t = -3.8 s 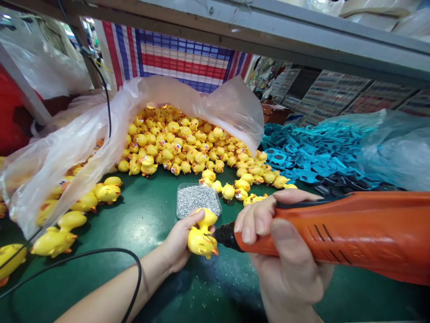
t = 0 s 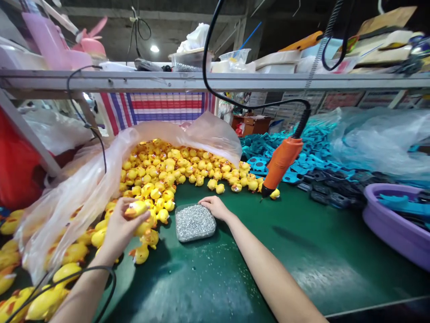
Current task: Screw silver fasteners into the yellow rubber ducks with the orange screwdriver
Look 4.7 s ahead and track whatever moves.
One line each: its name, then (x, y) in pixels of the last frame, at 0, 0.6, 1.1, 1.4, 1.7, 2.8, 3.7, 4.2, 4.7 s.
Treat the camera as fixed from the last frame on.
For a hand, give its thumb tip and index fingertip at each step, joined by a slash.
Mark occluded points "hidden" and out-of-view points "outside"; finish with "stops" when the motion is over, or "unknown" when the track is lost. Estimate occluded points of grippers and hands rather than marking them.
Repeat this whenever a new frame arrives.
orange electric screwdriver: (282, 163) (282, 163) (282, 163) (282, 163) (282, 163) (282, 163) (282, 163) (282, 163) (283, 174)
clear tray of silver screws: (196, 223) (199, 209) stops
yellow rubber duck: (137, 211) (180, 240) (174, 229) (180, 229) (184, 233) (185, 246) (185, 228) (185, 232) (193, 240)
left hand: (151, 209)/(138, 201) (182, 230)/(185, 219) (172, 222)/(177, 222) (175, 217)/(183, 218) (180, 217)/(186, 220) (183, 223)/(191, 231) (182, 208)/(185, 216) (187, 215)/(185, 223) (190, 219)/(198, 224)
right hand: (198, 203)/(197, 199) (199, 193)/(201, 187) (190, 206)/(192, 200) (200, 206)/(199, 206) (203, 207)/(199, 203) (187, 223)/(189, 216) (192, 211)/(193, 217) (186, 236)/(188, 237) unknown

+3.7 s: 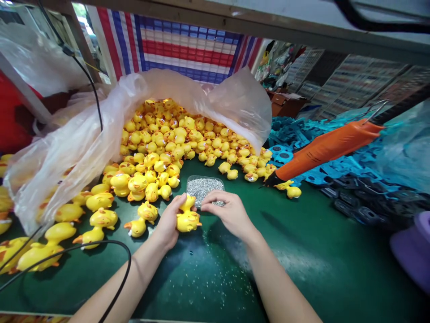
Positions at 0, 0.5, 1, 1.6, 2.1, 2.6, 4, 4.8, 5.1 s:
orange electric screwdriver: (322, 151) (322, 151) (325, 171) (329, 203) (300, 206) (317, 223) (332, 153) stops
yellow rubber duck: (188, 215) (189, 221) (195, 228) (202, 235) (201, 239) (199, 233) hidden hidden hidden
yellow rubber duck: (142, 220) (142, 220) (142, 220) (142, 220) (142, 220) (142, 220) (142, 220) (187, 203) (185, 210)
left hand: (189, 193)/(191, 200) (194, 202)/(189, 208) (195, 205)/(204, 212) (205, 212)/(206, 219) (206, 213)/(208, 221) (202, 210)/(205, 218) unknown
right hand: (200, 199)/(200, 205) (188, 223)/(190, 226) unknown

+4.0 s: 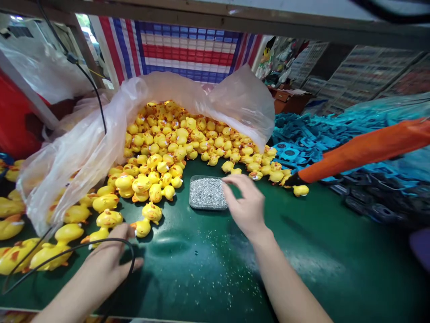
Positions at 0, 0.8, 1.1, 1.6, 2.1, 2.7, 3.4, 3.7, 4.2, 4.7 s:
yellow rubber duck: (146, 221) (190, 203) (189, 210) (187, 208) (187, 216) (187, 210) (189, 214) (187, 212) (188, 214) (186, 216)
right hand: (227, 190)/(226, 187) (199, 190)/(199, 189) (190, 199)/(194, 201) (196, 195)/(198, 199) (191, 200)/(200, 202) (223, 192)/(215, 180) (207, 186)/(204, 190) (202, 197)/(202, 204) (204, 208)/(202, 214) (193, 218)/(188, 217)

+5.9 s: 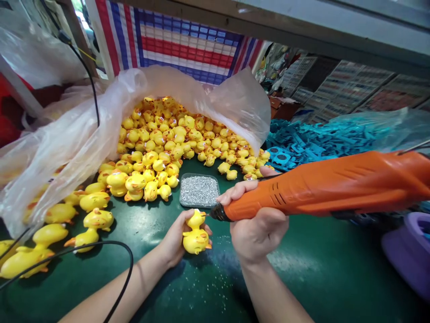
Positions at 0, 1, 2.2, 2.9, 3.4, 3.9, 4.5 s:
orange electric screwdriver: (322, 188) (294, 187) (307, 226) (333, 192) (340, 150) stops
yellow rubber duck: (196, 234) (196, 241) (193, 236) (190, 246) hidden hidden hidden
yellow rubber duck: (150, 190) (150, 190) (150, 190) (150, 190) (150, 190) (163, 212) (180, 209)
left hand: (194, 211)/(205, 220) (198, 212)/(212, 230) (193, 208)/(202, 220) (194, 218)/(200, 237) unknown
right hand: (276, 213)/(255, 179) (252, 211)/(239, 183) (263, 260)/(235, 203) (306, 219)/(264, 180) (197, 189)/(195, 183) (200, 185)/(197, 188) (196, 186)/(195, 189)

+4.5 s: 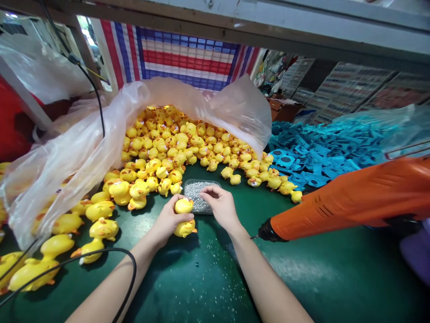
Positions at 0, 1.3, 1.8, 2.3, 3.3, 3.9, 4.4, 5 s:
orange electric screwdriver: (349, 197) (349, 197) (349, 197) (349, 197) (285, 204) (324, 227) (295, 237) (355, 209)
yellow rubber duck: (184, 217) (178, 214) (180, 215) (191, 228) (201, 240) (199, 235) (197, 238) (179, 288)
left hand: (196, 216)/(188, 203) (189, 198)/(184, 198) (186, 195)/(184, 199) (201, 212)/(196, 209) (214, 239)/(206, 224) (208, 234)/(202, 218) (205, 240)/(202, 222) (189, 302)/(193, 261)
right hand: (199, 193)/(199, 196) (180, 221)/(182, 222) (190, 201)/(190, 206) (325, 150)/(311, 137) (261, 227)/(235, 194) unknown

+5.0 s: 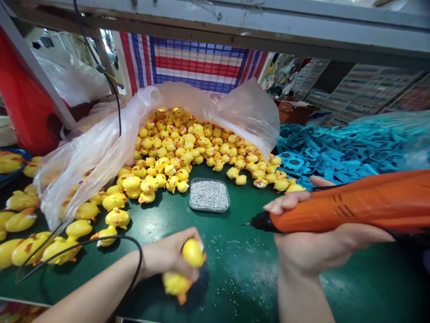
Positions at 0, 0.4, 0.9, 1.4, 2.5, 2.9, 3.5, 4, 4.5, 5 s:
orange electric screwdriver: (356, 206) (339, 162) (339, 162) (339, 162) (339, 162) (339, 162) (339, 162) (339, 162) (339, 162) (316, 181)
yellow rubber duck: (148, 189) (148, 189) (152, 185) (183, 192) (195, 210) (194, 211) (192, 211) (188, 209) (196, 221) (204, 232)
left hand: (194, 283)/(198, 250) (149, 215)/(153, 203) (156, 195)/(156, 184) (177, 194)/(178, 189) (196, 195)/(193, 197) (201, 203)/(194, 200) (189, 191)/(195, 198) (189, 191)/(192, 195) (196, 195)/(203, 204) (209, 207)/(212, 218)
right hand: (389, 230)/(308, 183) (213, 189)/(209, 187) (203, 187)/(201, 191) (207, 185)/(204, 188) (201, 198)/(203, 203) (201, 201)/(201, 206) (198, 205)/(198, 205) (190, 221)/(190, 217) (315, 202)/(301, 175) (289, 217)/(270, 172)

